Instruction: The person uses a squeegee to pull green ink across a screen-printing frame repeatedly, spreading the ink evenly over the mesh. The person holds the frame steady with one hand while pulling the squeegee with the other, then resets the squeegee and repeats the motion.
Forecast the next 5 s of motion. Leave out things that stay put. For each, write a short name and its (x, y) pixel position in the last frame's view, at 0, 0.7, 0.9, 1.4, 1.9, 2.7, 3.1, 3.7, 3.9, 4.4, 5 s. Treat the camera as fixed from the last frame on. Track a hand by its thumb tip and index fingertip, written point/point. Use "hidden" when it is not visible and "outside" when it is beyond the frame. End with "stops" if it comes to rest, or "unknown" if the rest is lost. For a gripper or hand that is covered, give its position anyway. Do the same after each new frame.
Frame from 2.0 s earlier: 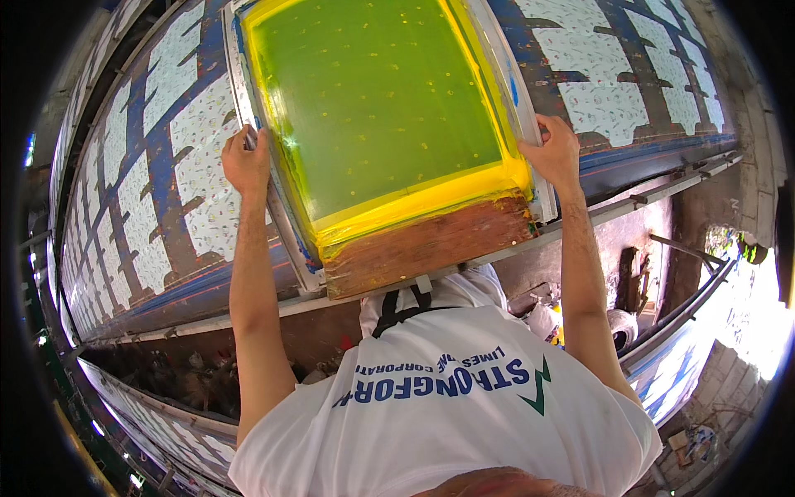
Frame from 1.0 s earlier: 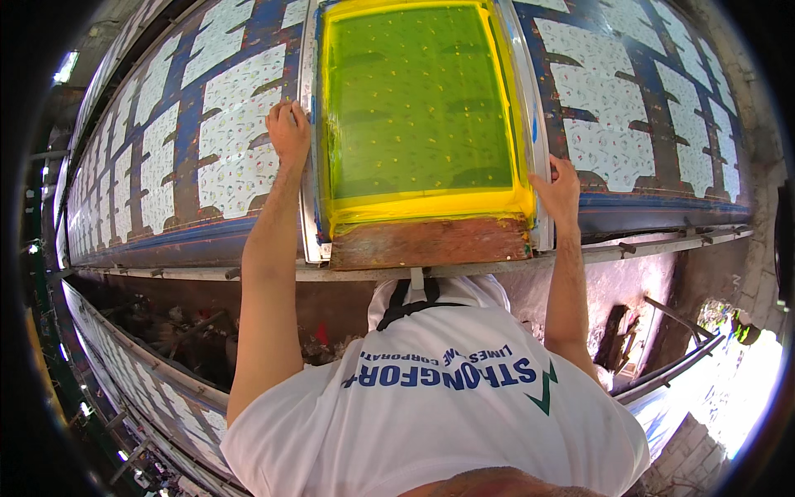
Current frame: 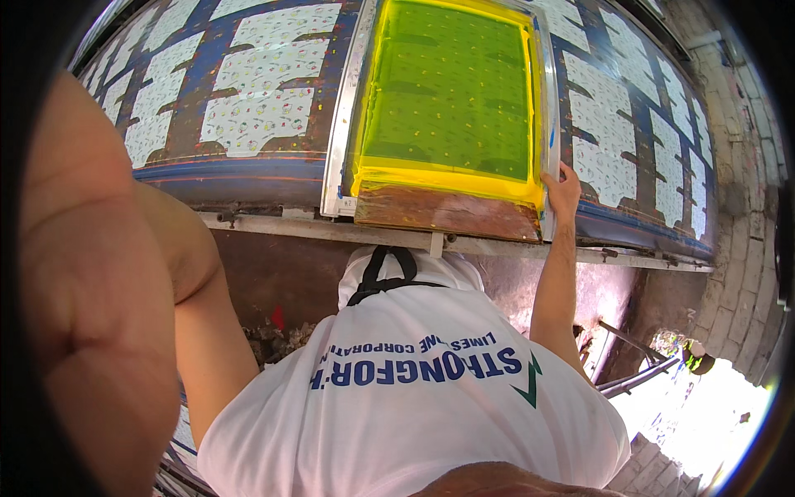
aluminium screen-printing frame with green mesh: (452, 97) (452, 90) (450, 95) (450, 91) (449, 89) (447, 91) (450, 84) (453, 80) (452, 92) (447, 99) (439, 92)
wooden squeegee: (447, 212) (447, 212) (447, 212) (444, 208) (454, 187) (456, 174) (465, 46) outside (464, 16) (454, 165) (436, 178)
right hand: (544, 173)/(559, 162) (543, 167)/(559, 156) (542, 171)/(559, 161) (486, 211)/(489, 199) (476, 200)/(463, 177) (467, 177)/(458, 157) (472, 50)/(467, 42) outside (471, 14)/(471, 11) (474, 164)/(459, 149) (447, 189)/(438, 166)

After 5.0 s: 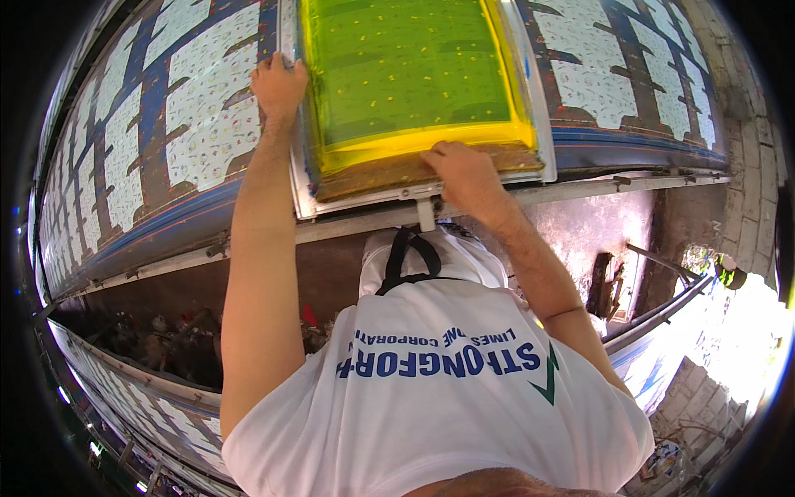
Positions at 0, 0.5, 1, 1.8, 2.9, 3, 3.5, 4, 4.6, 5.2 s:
aluminium screen-printing frame with green mesh: (407, 68) (376, 70) (361, 73) (438, 43) (424, 68) (436, 69) (424, 79) (421, 68) (418, 72) (419, 78)
wooden squeegee: (430, 169) (391, 201) (378, 216) (481, 181) (457, 206) (467, 198) (451, 182) (442, 119) outside outside
left hand: (299, 62)/(278, 55) (258, 87)/(246, 77) (237, 105)/(227, 96) (301, 51)/(285, 37) (300, 67)/(290, 59) (307, 65)/(295, 56) (311, 62)/(299, 56) (304, 68)/(305, 58) (290, 87)/(293, 72) (279, 89)/(283, 74)
right hand: (445, 183)/(427, 159) (501, 121)/(515, 104) (481, 133)/(496, 107) (566, 109)/(571, 88) (502, 219)/(486, 179) (499, 221)/(472, 191) (478, 180)/(459, 166) (466, 123)/(448, 106) outside outside

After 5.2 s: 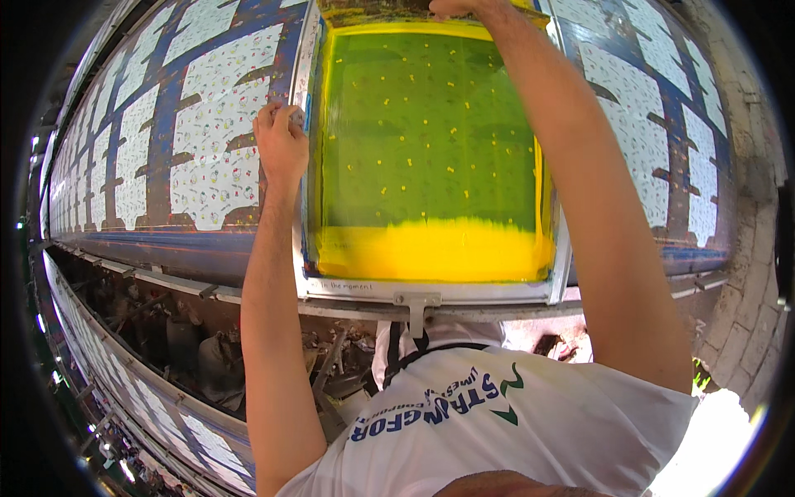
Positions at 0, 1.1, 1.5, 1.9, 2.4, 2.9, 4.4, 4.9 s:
aluminium screen-printing frame with green mesh: (429, 139) (423, 119) (408, 116) (417, 117) (501, 102) (462, 121) (506, 136) (490, 152)
wooden squeegee: (432, 11) (425, 260) (399, 259) (403, 263) (472, 257) (460, 271) (520, 153) (525, 23)
left hand: (289, 122)/(295, 107) (301, 96)/(293, 83) (285, 100)/(278, 90) (279, 102)/(269, 92) (310, 64)/(302, 47) (323, 97)/(314, 81) (384, 94)/(389, 82) (351, 128)/(360, 110)
right hand: (439, 11)/(444, 8) (432, 269)/(425, 248) (503, 224)/(515, 196) (532, 196)/(551, 171) (602, 192)/(615, 170) (580, 205)/(592, 180) (532, 167)/(525, 150) (502, 8)/(503, 4)

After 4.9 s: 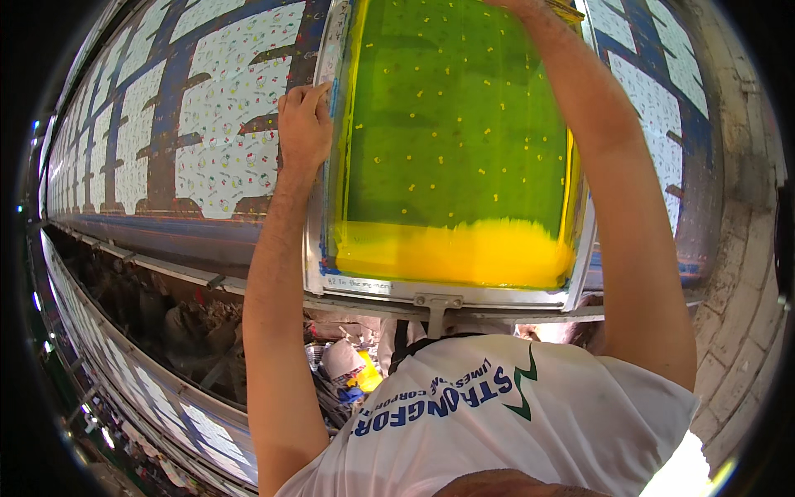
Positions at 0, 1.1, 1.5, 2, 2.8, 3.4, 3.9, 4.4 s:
aluminium screen-printing frame with green mesh: (455, 124) (470, 117) (459, 95) (405, 85) (393, 89) (456, 72) (433, 72) (427, 90)
wooden squeegee: (503, 2) (476, 200) (460, 190) (403, 223) (373, 242) (443, 237) (425, 249) (411, 244)
left hand: (319, 100)/(328, 83) (350, 58)/(356, 47) (346, 52)/(342, 40) (290, 61)/(287, 49) (262, 80)/(258, 64) (307, 41)/(303, 23) (301, 63)/(294, 46) (307, 69)/(301, 55)
right hand: outside (496, 205)/(485, 190) (478, 197)/(468, 186) (423, 247)/(422, 213) (507, 195)/(534, 165) (572, 188)/(592, 162) (567, 200)/(588, 169) (472, 252)/(475, 221)

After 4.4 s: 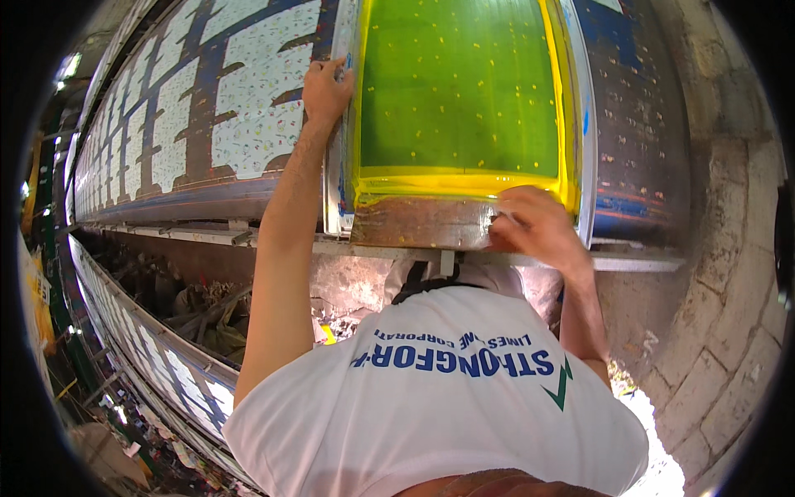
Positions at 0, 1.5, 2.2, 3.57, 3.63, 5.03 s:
aluminium screen-printing frame with green mesh: (460, 89) (473, 79) (461, 97) (493, 86) (495, 84) (666, 240)
wooden squeegee: (455, 224) outside (465, 120) (472, 223) (476, 222) (648, 340)
left hand: (350, 73)/(343, 60) (360, 61)/(359, 57) (348, 64)/(348, 60) (354, 66)/(342, 54) (354, 66)/(339, 56) (520, 304)/(485, 324)
right hand: (507, 230)/(508, 203) outside (480, 123)/(469, 115) (601, 223)/(608, 207) (598, 222)/(605, 205) (711, 266)/(709, 243)

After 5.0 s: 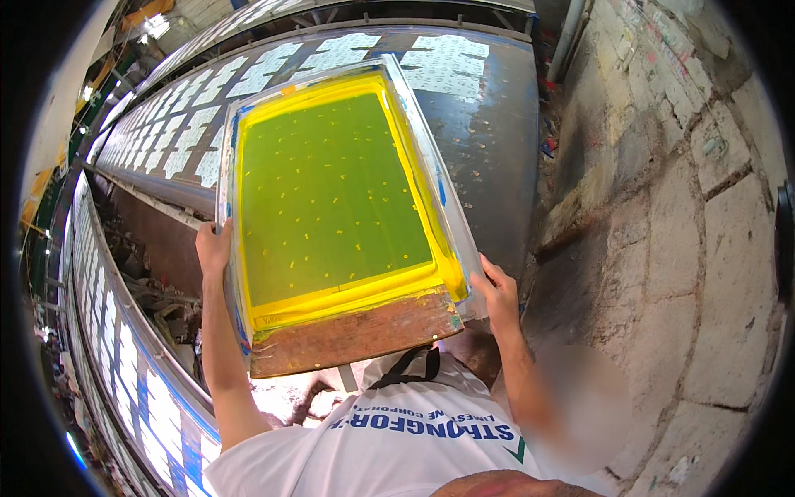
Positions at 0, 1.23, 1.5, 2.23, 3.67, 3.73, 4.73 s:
aluminium screen-printing frame with green mesh: (333, 209) (326, 254) (343, 239) (396, 118) (453, 30) (454, 28) outside
wooden squeegee: (356, 335) (436, 322) (451, 291) (502, 162) (530, 60) (530, 58) (534, 4)
left hand: (228, 221)/(217, 232) (246, 339)/(243, 361) (265, 339)/(259, 365) (311, 216)/(297, 249) (408, 80)/(404, 98) (412, 77)/(409, 94) outside/(444, 2)
right hand: (473, 277)/(477, 255) (465, 197)/(456, 187) (461, 176)/(451, 170) (492, 78)/(482, 78) (516, 12)/(508, 14) (517, 11)/(509, 13) outside

